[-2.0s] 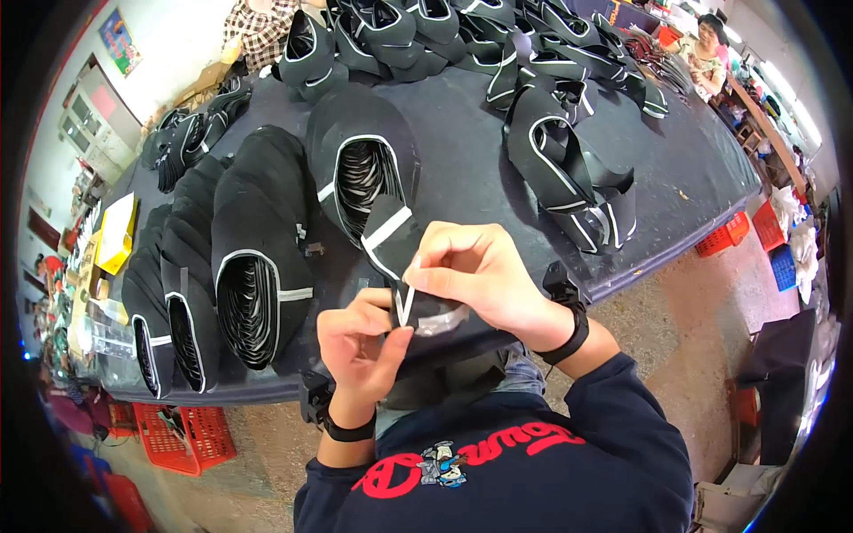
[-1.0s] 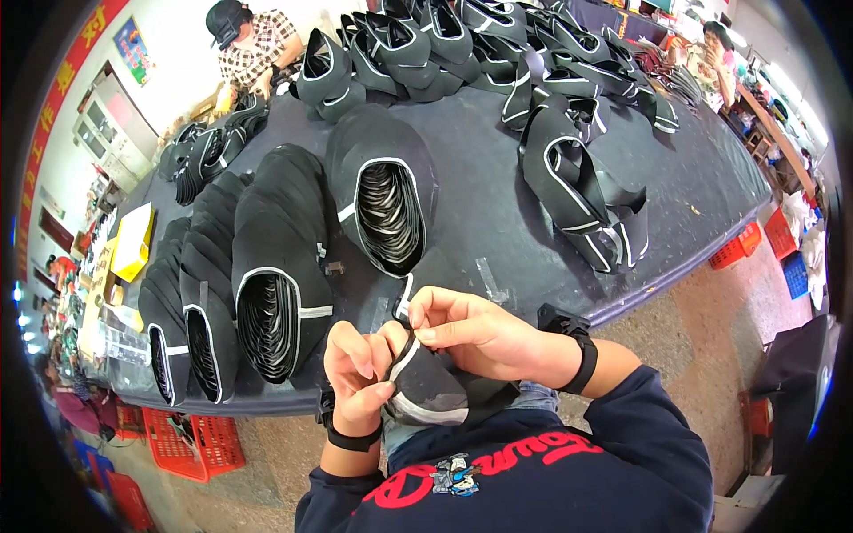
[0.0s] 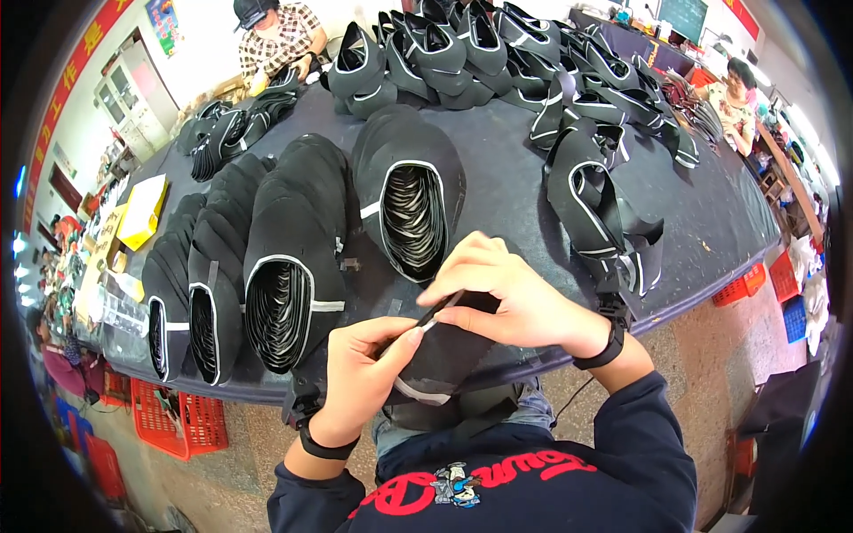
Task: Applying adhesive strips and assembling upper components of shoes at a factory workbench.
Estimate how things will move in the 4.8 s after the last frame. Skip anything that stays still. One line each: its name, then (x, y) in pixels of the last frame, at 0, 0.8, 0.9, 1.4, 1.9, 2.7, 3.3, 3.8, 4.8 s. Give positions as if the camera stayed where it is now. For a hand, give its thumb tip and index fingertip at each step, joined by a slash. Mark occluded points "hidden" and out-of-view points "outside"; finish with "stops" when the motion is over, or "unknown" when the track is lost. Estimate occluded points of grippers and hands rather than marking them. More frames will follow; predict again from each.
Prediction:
black shoe upper with white trim: (443, 349) (460, 299) (465, 296) (468, 300) (461, 310) (436, 417) (412, 175) (420, 154) (416, 154)
black shoe upper with white trim: (580, 200) (580, 200) (580, 200) (580, 200) (580, 200) (580, 200) (580, 200) (580, 200) (529, 311)
left hand: (418, 333)/(424, 323) (421, 319)/(421, 313) (422, 315)/(420, 312) (429, 321)/(425, 325) (434, 344)/(429, 349) (434, 423)/(409, 408) (409, 327)/(409, 289) (412, 280)/(389, 213) (532, 339)/(530, 300)
right hand: (444, 317)/(433, 305) (491, 478)/(449, 478) outside outside (407, 357)/(414, 321) (505, 375)/(508, 369) (463, 285)/(443, 259) (442, 274)/(436, 220) (538, 318)/(532, 304)

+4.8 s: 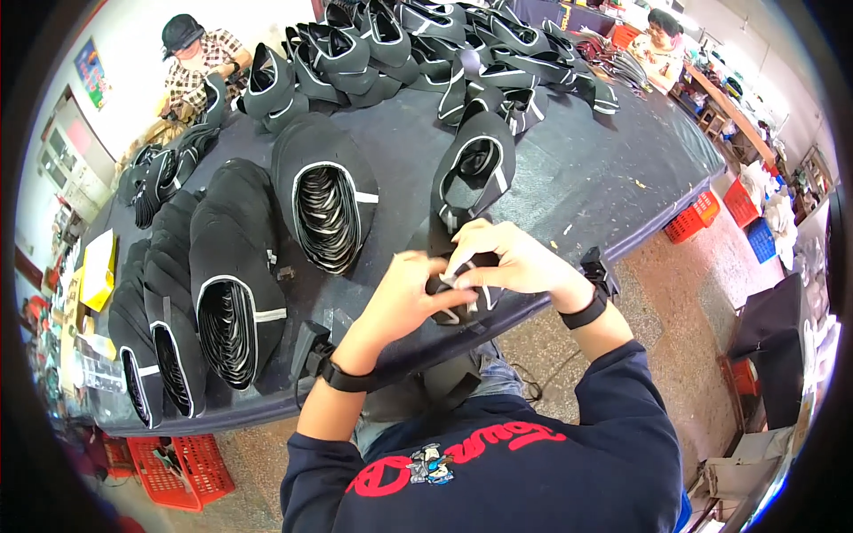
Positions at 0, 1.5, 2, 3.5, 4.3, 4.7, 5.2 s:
black shoe upper with white trim: (456, 280) (426, 351) (393, 294) (403, 302) (399, 287) (375, 250) (366, 243)
left hand: (464, 305)/(455, 269) (398, 351)/(409, 294) (374, 356)/(398, 353) (390, 363)/(403, 330) (399, 346)/(411, 319) (368, 287)/(383, 262) (347, 254)/(374, 240)
right hand: (461, 283)/(452, 271) (407, 347)/(365, 282) (410, 378)/(382, 334) (448, 314)/(431, 299) (449, 311)/(430, 291) (438, 304)/(438, 296) (404, 339)/(399, 334)

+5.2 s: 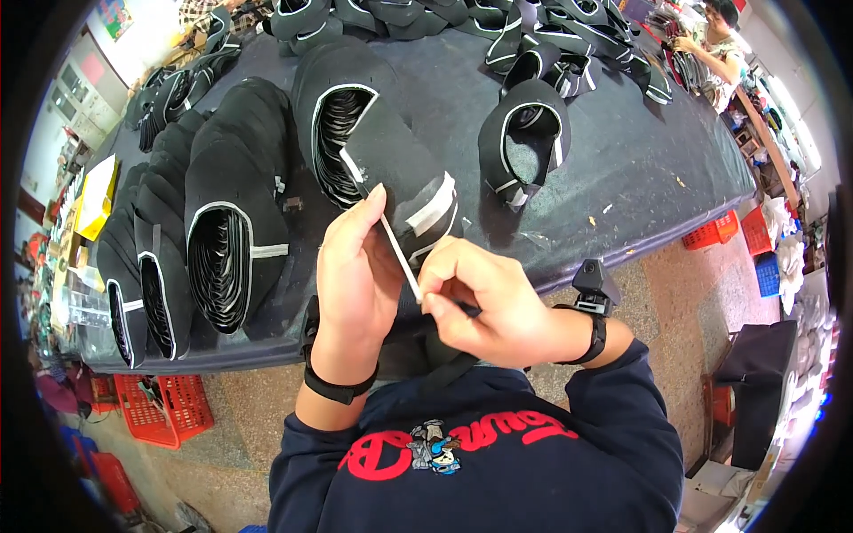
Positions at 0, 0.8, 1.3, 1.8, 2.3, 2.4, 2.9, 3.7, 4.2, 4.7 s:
black shoe upper with white trim: (400, 180) (394, 179) (391, 205) (411, 226) (439, 262) (437, 261) (445, 266) (435, 246) (443, 255) (433, 240)
left hand: (373, 190)/(408, 178) (394, 185)/(405, 231) (421, 251)/(415, 198) (413, 249)/(421, 204) (422, 267)/(441, 225) (423, 266)/(441, 219) (431, 264)/(445, 243) (415, 262)/(404, 219) (403, 249)/(397, 229) (382, 229)/(385, 210)
right hand: (429, 303)/(426, 296) (453, 249)/(456, 243) (460, 238)/(446, 212) (476, 247)/(465, 240) (478, 216)/(490, 203) (478, 217)/(488, 208) (470, 196)/(478, 192) (453, 263)/(464, 246) (461, 215)/(456, 210) (424, 255)/(423, 237)

